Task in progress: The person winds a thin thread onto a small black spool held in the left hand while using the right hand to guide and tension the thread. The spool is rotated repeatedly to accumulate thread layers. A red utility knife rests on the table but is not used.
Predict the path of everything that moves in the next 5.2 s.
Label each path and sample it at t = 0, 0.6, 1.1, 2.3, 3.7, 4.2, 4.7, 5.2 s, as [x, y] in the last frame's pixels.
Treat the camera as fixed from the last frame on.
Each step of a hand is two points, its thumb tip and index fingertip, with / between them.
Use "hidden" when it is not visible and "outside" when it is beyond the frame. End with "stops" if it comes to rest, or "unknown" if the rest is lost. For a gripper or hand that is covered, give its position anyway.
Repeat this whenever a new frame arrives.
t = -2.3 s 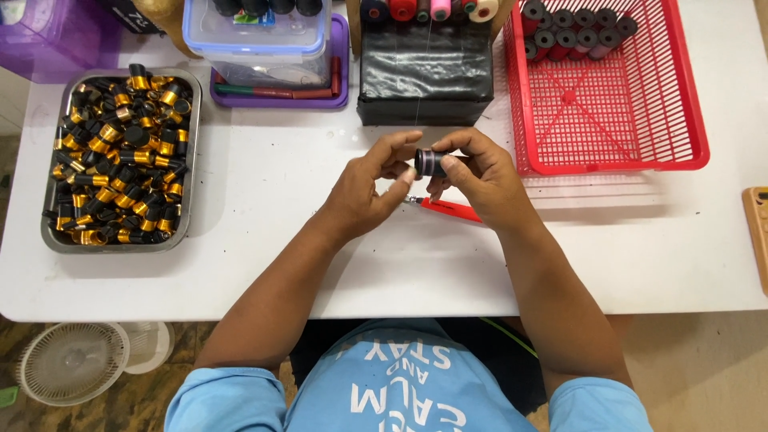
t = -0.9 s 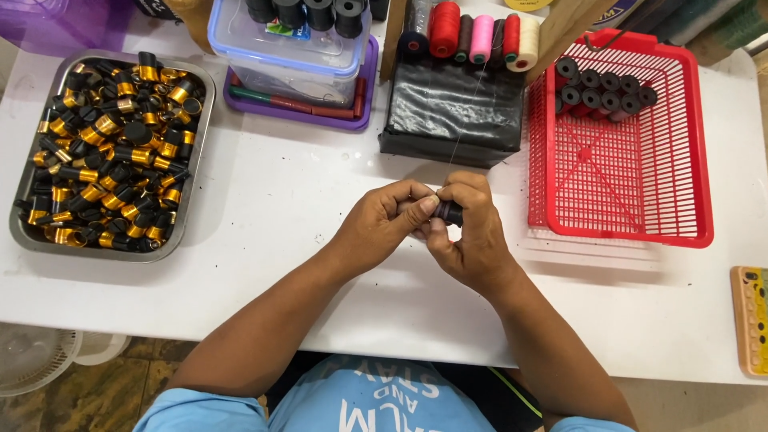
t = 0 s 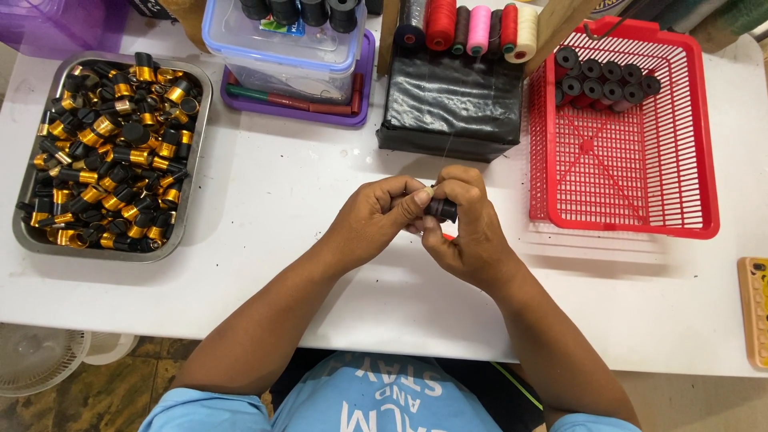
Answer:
small black spool with purple band: [440, 208] [446, 211] [452, 211] [458, 206] [513, 149] [430, 205] [433, 213] [506, 158]
thin thread: [446, 149] [455, 151] [453, 150] [457, 144] [438, 176] [404, 136] [401, 138] [429, 163]
left hand: [432, 193]/[439, 209] [435, 196]/[443, 213] [441, 209]/[449, 201] [435, 222]/[447, 187] [441, 228]/[446, 223] [396, 163]/[395, 171] [395, 158]/[393, 162] [426, 216]/[430, 200]
right hand: [431, 217]/[437, 198] [444, 219]/[447, 206] [442, 221]/[447, 200] [453, 218]/[453, 191] [539, 145]/[525, 142] [437, 206]/[435, 193] [440, 217]/[435, 196] [533, 158]/[516, 145]

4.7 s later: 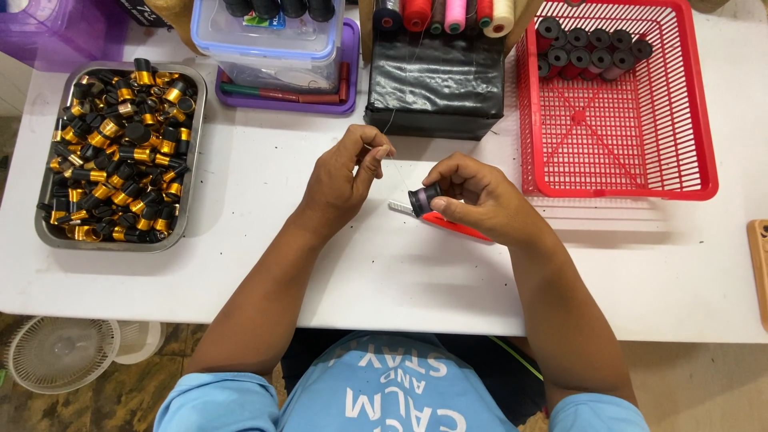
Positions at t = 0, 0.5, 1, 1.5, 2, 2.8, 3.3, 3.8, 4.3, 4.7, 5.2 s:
small black spool with purple band: [425, 199] [494, 138] [458, 150] [414, 188] [461, 171] [430, 174] [417, 187] [418, 192] [479, 142] [468, 143] [421, 187]
thin thread: [388, 126] [419, 150] [424, 146] [382, 127] [404, 136] [400, 138] [388, 129] [386, 130] [411, 148] [414, 148] [391, 133]
left hand: [382, 146]/[382, 151] [418, 202]/[423, 187] [419, 205]/[428, 197] [379, 149]/[381, 151] [403, 170]/[402, 174] [398, 177]/[401, 175] [387, 154]/[388, 154] [387, 156]/[388, 156] [410, 188]/[420, 154] [421, 205]/[424, 198] [388, 166]/[388, 168]
right hand: [432, 203]/[426, 182] [521, 136]/[505, 125] [470, 144]/[470, 137] [425, 199]/[417, 173] [475, 182]/[470, 149] [443, 182]/[439, 156] [432, 196]/[424, 178] [429, 202]/[427, 175] [496, 151]/[495, 125] [480, 147]/[482, 130] [429, 198]/[430, 174]

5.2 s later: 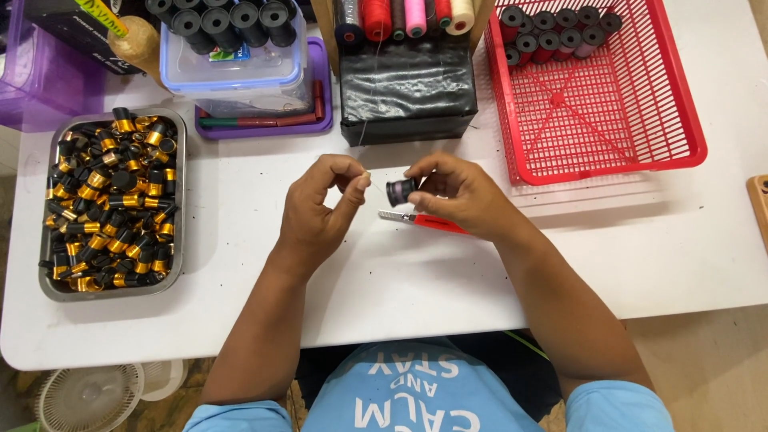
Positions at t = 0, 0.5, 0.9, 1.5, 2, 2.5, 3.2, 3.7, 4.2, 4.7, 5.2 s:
small black spool with purple band: [402, 191] [400, 209] [401, 209] [456, 137] [441, 142] [397, 194] [402, 199] [456, 133] [431, 149] [400, 187] [395, 197]
thin thread: [360, 144] [352, 142] [350, 145] [395, 162] [392, 165] [349, 145] [353, 145] [387, 161] [383, 161] [357, 152] [354, 146]
left hand: [362, 176]/[363, 179] [359, 167]/[358, 169] [359, 166]/[358, 168] [394, 211]/[400, 196] [401, 215]/[405, 210] [355, 168]/[356, 175] [361, 165]/[361, 167] [397, 220]/[404, 203] [399, 212]/[402, 207] [365, 176]/[364, 181] [359, 166]/[360, 170]
right hand: [411, 201]/[409, 177] [410, 217]/[402, 192] [414, 216]/[406, 191] [476, 140]/[469, 125] [455, 145]/[454, 130] [409, 204]/[403, 176] [414, 206]/[405, 180] [472, 138]/[471, 118] [442, 156]/[443, 135] [411, 195]/[407, 175] [406, 207]/[399, 184]

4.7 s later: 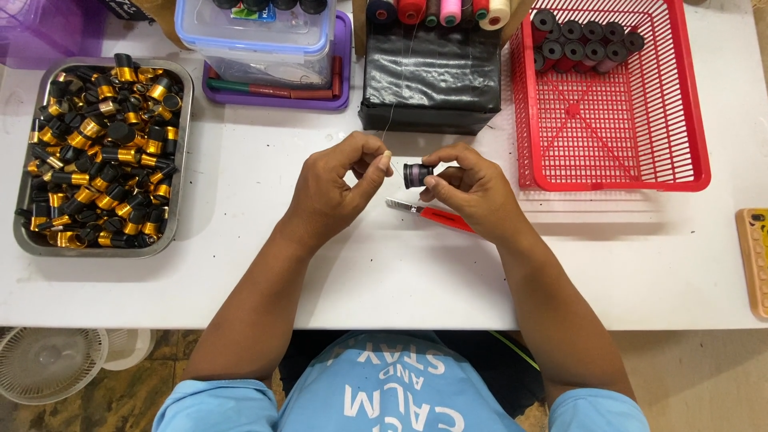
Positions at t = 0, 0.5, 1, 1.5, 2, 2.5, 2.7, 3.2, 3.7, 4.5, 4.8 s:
small black spool with purple band: [418, 175] [412, 185] [416, 186] [476, 143] [474, 132] [421, 182] [419, 186] [438, 185] [482, 132] [420, 186] [422, 187]
thin thread: [385, 132] [380, 126] [380, 126] [402, 146] [410, 148] [382, 129] [378, 128] [381, 130] [410, 155] [383, 130] [383, 130]
left hand: [391, 158]/[388, 163] [383, 148]/[382, 152] [383, 151]/[385, 154] [400, 180]/[400, 172] [419, 198]/[420, 195] [386, 152]/[385, 154] [379, 147]/[377, 150] [389, 152]/[385, 154] [415, 207]/[418, 200] [390, 153]/[387, 155] [387, 152]/[386, 152]
right hand: [428, 185]/[426, 164] [423, 196]/[418, 171] [428, 196]/[426, 172] [496, 152]/[496, 129] [490, 134]/[490, 120] [434, 194]/[430, 168] [431, 195]/[427, 168] [454, 192]/[449, 167] [497, 134]/[499, 120] [433, 196]/[429, 170] [436, 195]/[431, 172]

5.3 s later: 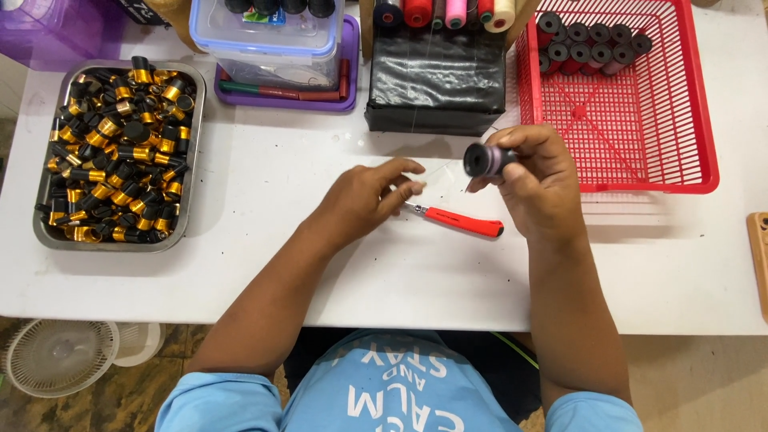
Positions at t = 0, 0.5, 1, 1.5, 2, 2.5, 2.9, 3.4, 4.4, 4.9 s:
small black spool with purple band: [487, 160] [481, 140] [427, 179] [422, 187] [425, 188] [453, 164] [463, 147] [428, 181] [435, 175] [424, 186]
thin thread: [410, 144] [419, 150] [388, 129] [385, 130] [386, 132] [399, 135] [414, 143] [403, 135] [421, 134] [427, 135]
left hand: [415, 187]/[418, 176] [428, 206]/[431, 201] [397, 157]/[393, 161] [390, 151]/[388, 155] [391, 153]/[390, 156] [405, 169]/[404, 170] [420, 188]/[422, 185] [410, 173]/[408, 175] [418, 189]/[423, 156] [414, 184]/[430, 173]
right hand: [505, 166]/[506, 141] [495, 143]/[499, 128] [435, 189]/[433, 162] [434, 195]/[430, 172] [437, 194]/[432, 172] [468, 170]/[464, 150] [482, 147]/[477, 137] [436, 186]/[434, 167] [452, 172]/[442, 156] [413, 194]/[413, 166]

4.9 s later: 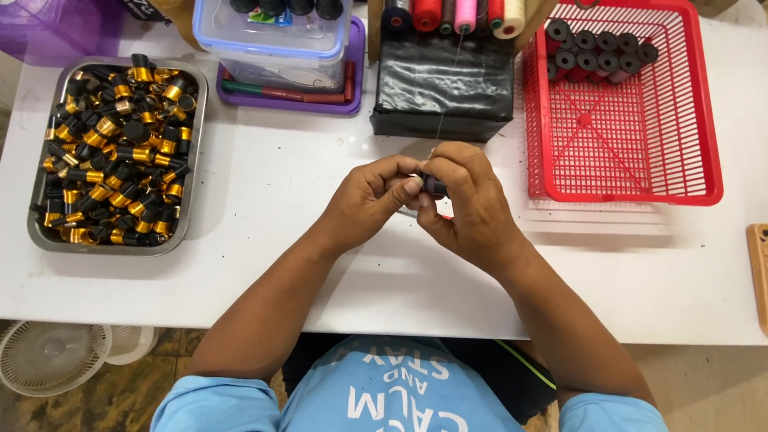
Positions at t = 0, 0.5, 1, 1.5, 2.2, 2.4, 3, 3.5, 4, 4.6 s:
small black spool with purple band: [433, 184] [431, 171] [435, 179] [435, 179] [443, 175] [450, 180] [449, 181] [444, 175] [447, 179] [500, 130]
thin thread: [438, 132] [432, 126] [436, 130] [434, 129] [434, 128] [438, 129] [443, 128] [433, 127] [430, 132] [435, 156]
left hand: [423, 181]/[439, 171] [423, 167]/[436, 177] [424, 173]/[434, 188] [424, 172]/[434, 187] [432, 197]/[436, 158] [431, 200]/[439, 159] [431, 200]/[436, 163] [427, 195]/[429, 159] [426, 197]/[427, 168] [430, 199]/[433, 197]
right hand: [422, 191]/[423, 163] [426, 181]/[428, 159] [433, 189]/[432, 169] [431, 191]/[431, 171] [438, 196]/[451, 154] [444, 199]/[455, 158] [444, 195]/[443, 172] [446, 196]/[448, 149] [460, 188]/[457, 166] [515, 134]/[515, 115]

